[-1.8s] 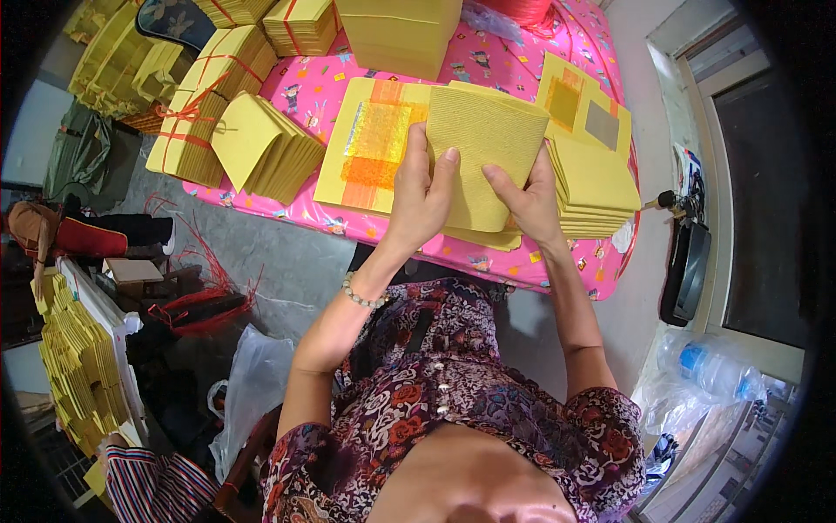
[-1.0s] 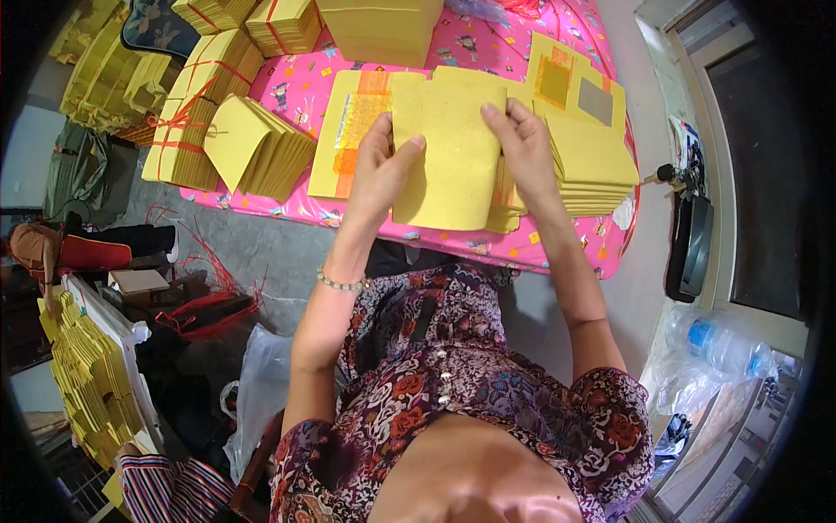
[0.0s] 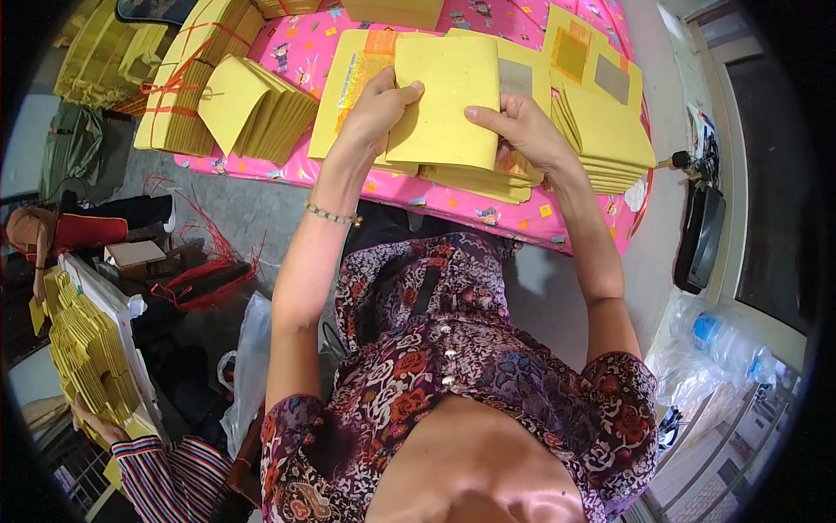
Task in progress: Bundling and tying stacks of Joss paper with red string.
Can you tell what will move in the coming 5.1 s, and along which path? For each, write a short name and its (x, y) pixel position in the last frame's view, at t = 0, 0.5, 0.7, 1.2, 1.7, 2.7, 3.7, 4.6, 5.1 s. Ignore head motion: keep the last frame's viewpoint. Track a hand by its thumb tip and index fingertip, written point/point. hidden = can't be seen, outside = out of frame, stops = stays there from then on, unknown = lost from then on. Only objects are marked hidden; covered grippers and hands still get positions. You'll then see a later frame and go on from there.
folded yellow joss paper packet: (444, 101) (425, 87) (425, 96) (428, 141) (404, 132) (283, 103) (256, 99) (249, 137) (239, 171)
stack of folded yellow joss paper: (256, 109) (256, 109) (256, 109) (256, 109) (256, 109) (256, 109) (256, 109) (255, 152) (243, 179)
left hand: (421, 81)/(424, 77) (405, 72)/(401, 55) (399, 82)/(396, 63) (400, 122)/(397, 99) (370, 120)/(367, 97) (248, 107)/(243, 95) (238, 104)/(226, 110) (240, 146)/(240, 148) (234, 178)/(241, 168)
right hand: (467, 111)/(466, 124) (461, 131)/(456, 128) (469, 106)/(462, 116) (463, 90)/(455, 95) (442, 138)/(453, 157) (297, 68)/(313, 77) (259, 74)/(280, 64) (249, 106)/(266, 112) (232, 143)/(258, 137)

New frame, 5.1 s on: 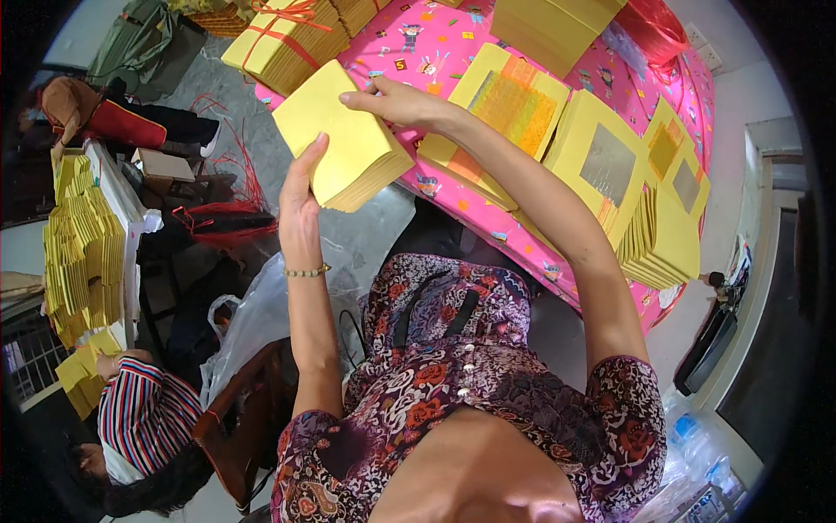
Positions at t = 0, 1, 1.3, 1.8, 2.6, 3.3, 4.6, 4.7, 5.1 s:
folded yellow joss paper packet: (332, 131) (421, 100) (429, 100) (451, 104) (473, 118) (499, 115) (383, 73) stops
stack of folded yellow joss paper: (345, 144) (463, 121) (471, 121) (480, 122) (470, 138) (487, 154) (456, 166) (462, 155) (563, 142)
left hand: (325, 136)/(331, 127) (407, 114)/(434, 98) (418, 109)/(449, 99) (449, 115)/(461, 99) (470, 126)/(463, 105) (457, 105)/(462, 103) (398, 160)/(431, 150) (404, 145)/(434, 135) (548, 123)/(543, 114)
right hand: (342, 101)/(362, 105) (542, 176)/(524, 162) (543, 178)/(527, 164) (542, 182)/(531, 168) (518, 121)/(533, 119) (546, 109)/(543, 110) (441, 32)/(440, 32) (488, 29)/(475, 32) (650, 150)/(612, 123)

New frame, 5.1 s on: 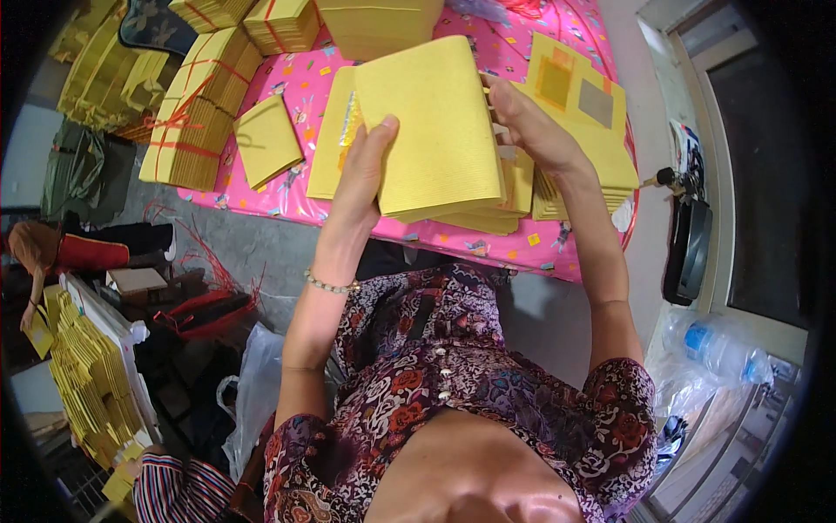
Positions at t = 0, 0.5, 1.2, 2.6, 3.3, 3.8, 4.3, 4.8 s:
stack of folded yellow joss paper: (428, 128) (462, 148) (457, 153) (560, 82) (590, 127) (581, 145) (575, 145) (575, 151)
left hand: (390, 121)/(396, 113) (435, 138)/(424, 129) (450, 139)/(424, 121) (420, 29)/(472, 54) (575, 105)/(565, 112) (570, 134)/(547, 125) (575, 141)/(541, 128) (590, 130)/(565, 113)
right hand: (490, 89)/(464, 85) (493, 136)/(500, 105) (473, 168)/(497, 107) (623, 101)/(603, 87) (625, 106)/(605, 105) (611, 126)/(594, 125) (582, 134)/(604, 112) (581, 146)/(608, 123)

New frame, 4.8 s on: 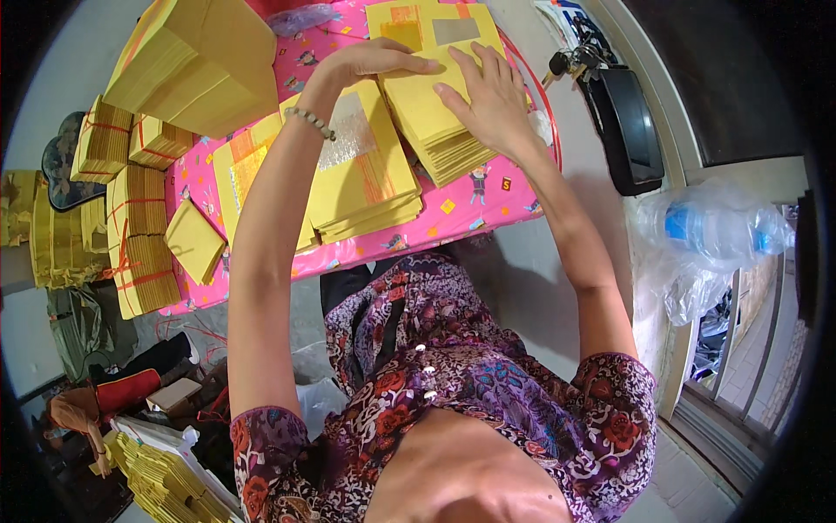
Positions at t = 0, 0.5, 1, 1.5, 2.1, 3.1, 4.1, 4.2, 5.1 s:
stack of folded yellow joss paper: (441, 98) (450, 94) (450, 97) (461, 117) (471, 114) (469, 109) stops
stack of folded yellow joss paper: (457, 156) (463, 155) (464, 159) (463, 183) (473, 182) stops
left hand: (440, 69)/(419, 66) (439, 71)/(444, 73) (439, 77)/(444, 84) (450, 107)/(455, 109) (451, 92)/(457, 95) (410, 62)/(446, 69) (395, 66)/(434, 65) (384, 71)/(422, 63) (380, 72)/(415, 55)
right hand: (441, 91)/(459, 50) (531, 107)/(562, 85) (499, 134)/(515, 132) (507, 108)/(488, 102) (511, 107)/(491, 99) (520, 95)/(504, 81) unknown

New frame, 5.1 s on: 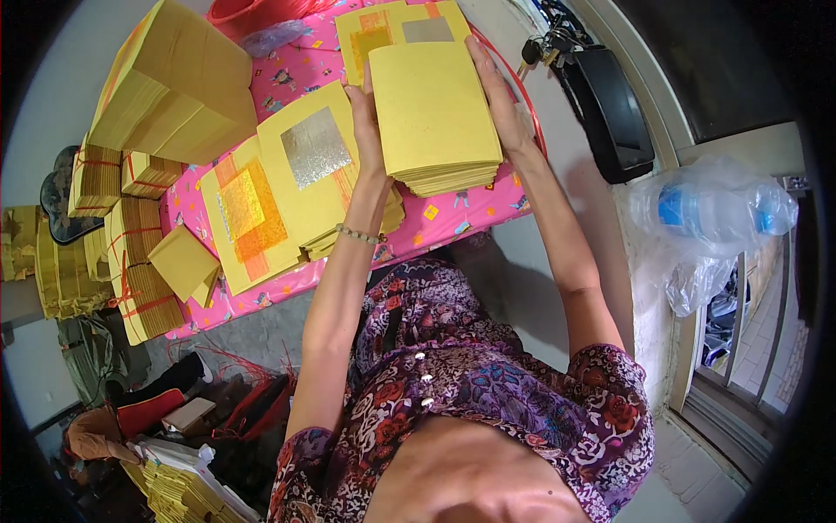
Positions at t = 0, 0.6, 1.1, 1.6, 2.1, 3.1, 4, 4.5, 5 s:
red plastic string: (525, 98) (525, 98) (525, 98) (525, 98) (489, 40) outside (454, 104) (468, 108) (469, 106)
left hand: (347, 84)/(384, 61) (397, 88)/(379, 60) (399, 91)/(380, 62) (432, 120)/(435, 86) (449, 136)/(453, 119) (448, 133)/(452, 115) (419, 97)/(414, 100) (424, 101)/(424, 98) unknown
right hand: (492, 60)/(467, 41) (457, 102)/(475, 45) (466, 149)/(473, 71) (467, 162)/(466, 97) (501, 63)/(504, 58) (467, 7)/outside (491, 103)/(489, 96) (531, 156)/(538, 150) (508, 107)/(506, 106)

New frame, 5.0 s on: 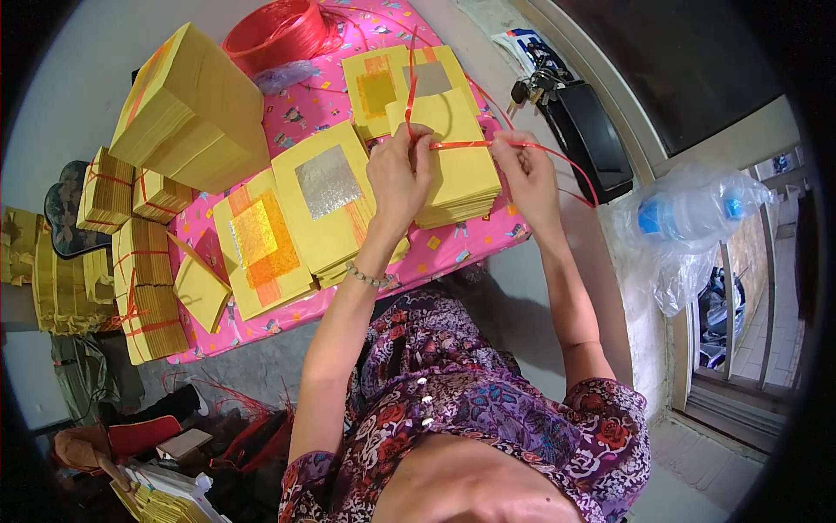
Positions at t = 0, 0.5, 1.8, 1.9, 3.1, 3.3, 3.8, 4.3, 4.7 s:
red plastic string: (464, 144) (454, 140) (437, 140) (436, 139) (435, 140) (442, 140) (435, 139) (429, 136) (434, 145)
right hand: (498, 143)/(496, 143) (475, 129)/(480, 129) (482, 143)/(471, 150) (481, 144)/(471, 151) (487, 154)/(483, 156) (484, 156)/(485, 158) (474, 156)/(474, 164) (486, 149)/(475, 157) (493, 148)/(481, 157)

